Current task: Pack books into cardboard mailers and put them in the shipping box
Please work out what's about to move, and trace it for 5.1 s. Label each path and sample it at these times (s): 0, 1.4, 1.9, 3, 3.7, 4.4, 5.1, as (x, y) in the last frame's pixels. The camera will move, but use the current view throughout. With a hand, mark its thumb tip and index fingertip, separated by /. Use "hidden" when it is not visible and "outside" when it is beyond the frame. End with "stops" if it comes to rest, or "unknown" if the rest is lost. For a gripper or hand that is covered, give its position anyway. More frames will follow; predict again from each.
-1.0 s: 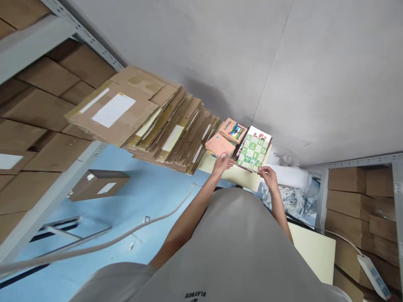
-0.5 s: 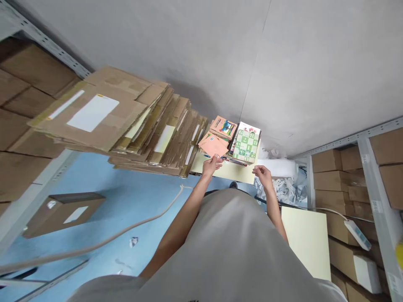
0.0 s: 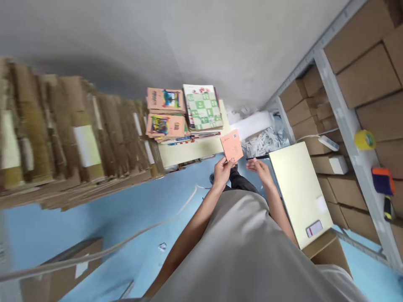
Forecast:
small pink book: (232, 146) (324, 187) (331, 183) (333, 195) (336, 192) (335, 195) (332, 194)
left hand: (235, 158)/(234, 157) (327, 186)/(317, 183) (327, 180)/(318, 178) (326, 192)/(320, 184) (331, 197)/(328, 193) (332, 196)/(323, 192) (326, 192)/(318, 187)
right hand: (254, 158)/(247, 162) (338, 200)/(331, 198) (341, 193)/(334, 190) (337, 195)/(326, 192) (336, 195)/(326, 190) (342, 201)/(327, 199) (342, 202)/(329, 202)

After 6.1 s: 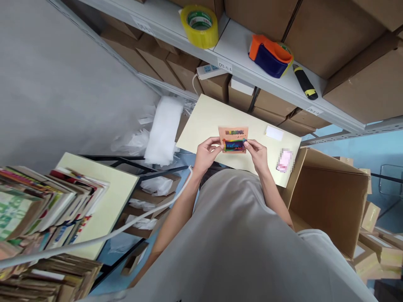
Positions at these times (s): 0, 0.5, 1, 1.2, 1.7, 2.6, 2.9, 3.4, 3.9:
small pink book: (234, 140) (234, 144) (234, 148) (232, 147) (241, 143) (223, 145) (225, 142) (218, 137) (204, 115)
left hand: (225, 146)/(223, 141) (225, 148)/(220, 140) (225, 145)/(224, 149) (220, 142)/(223, 147) (251, 161)/(256, 155) (233, 142)/(238, 139) (220, 145)/(221, 142) (211, 146)/(211, 137) (199, 124)/(200, 118)
right hand: (244, 142)/(242, 142) (245, 147)/(245, 140) (246, 144)/(246, 151) (251, 142)/(245, 149) (233, 146)/(227, 148) (217, 163)/(212, 155) (232, 149)/(230, 144) (226, 143)/(227, 141) (213, 123)/(216, 123)

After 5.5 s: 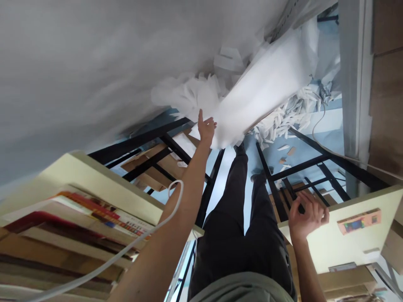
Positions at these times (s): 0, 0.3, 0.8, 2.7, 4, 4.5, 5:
white foam wrap sheet: hidden hidden (210, 124) (246, 108) hidden (317, 230) (328, 241)
white foam wrap sheet: hidden hidden hidden (236, 113) hidden (337, 247) (344, 254)
right hand: (300, 197)/(299, 194) (283, 180)/(280, 175) (215, 117)/(221, 124) (270, 148)/(270, 150) unknown

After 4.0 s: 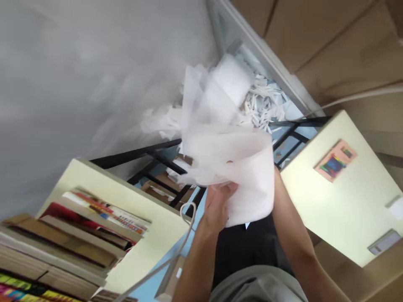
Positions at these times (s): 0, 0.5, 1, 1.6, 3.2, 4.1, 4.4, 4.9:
small pink book: (336, 160) (336, 160) (336, 160) (336, 160) (336, 160) (336, 160) (335, 158) (356, 207)
white foam wrap sheet: hidden (319, 197) (336, 204) (328, 198) (344, 208) stops
white foam wrap sheet: hidden (339, 201) (353, 209) (361, 232) (192, 115) hidden hidden hidden

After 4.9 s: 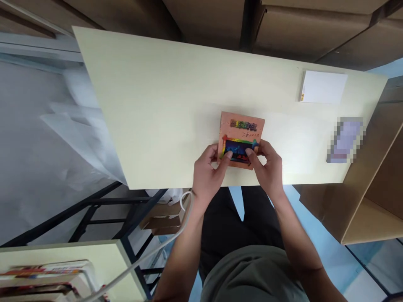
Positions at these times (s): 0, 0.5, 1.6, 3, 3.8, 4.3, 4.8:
small pink book: (240, 140) (235, 139) (236, 139) (266, 141) (270, 142) (305, 144) (301, 145)
white foam wrap sheet: (268, 141) (268, 141) (266, 142) (285, 141) (284, 141) (308, 139) (299, 141)
left hand: (229, 151)/(226, 152) (210, 144)/(199, 138) (227, 144)/(220, 134) (280, 152)/(275, 133) (260, 148)/(250, 137) (305, 159)/(300, 145) (282, 152)/(278, 141)
right hand: (246, 148)/(246, 143) (244, 145)/(246, 145) (247, 145)/(247, 138) (275, 130)/(270, 119) (279, 147)/(274, 148) (300, 149)/(292, 146) (307, 151)/(300, 149)

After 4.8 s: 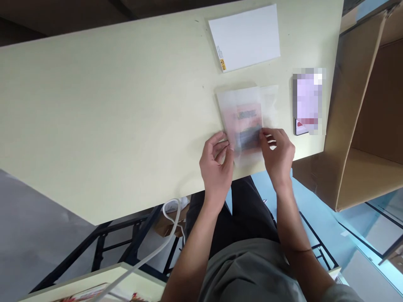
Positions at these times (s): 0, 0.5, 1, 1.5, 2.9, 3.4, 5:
small pink book: (246, 131) (163, 155) (200, 141) (140, 160) outside stops
white foam wrap sheet: (246, 126) (159, 150) (197, 135) (139, 155) outside stops
left hand: (230, 145)/(223, 133) (165, 165)/(148, 159) (209, 145)/(203, 135) (132, 173)/(133, 166) (66, 244)/(63, 229) outside unknown
right hand: (264, 133)/(257, 133) (194, 156)/(183, 151) (226, 144)/(223, 140) (169, 164)/(168, 154) (63, 213)/(60, 197) outside outside

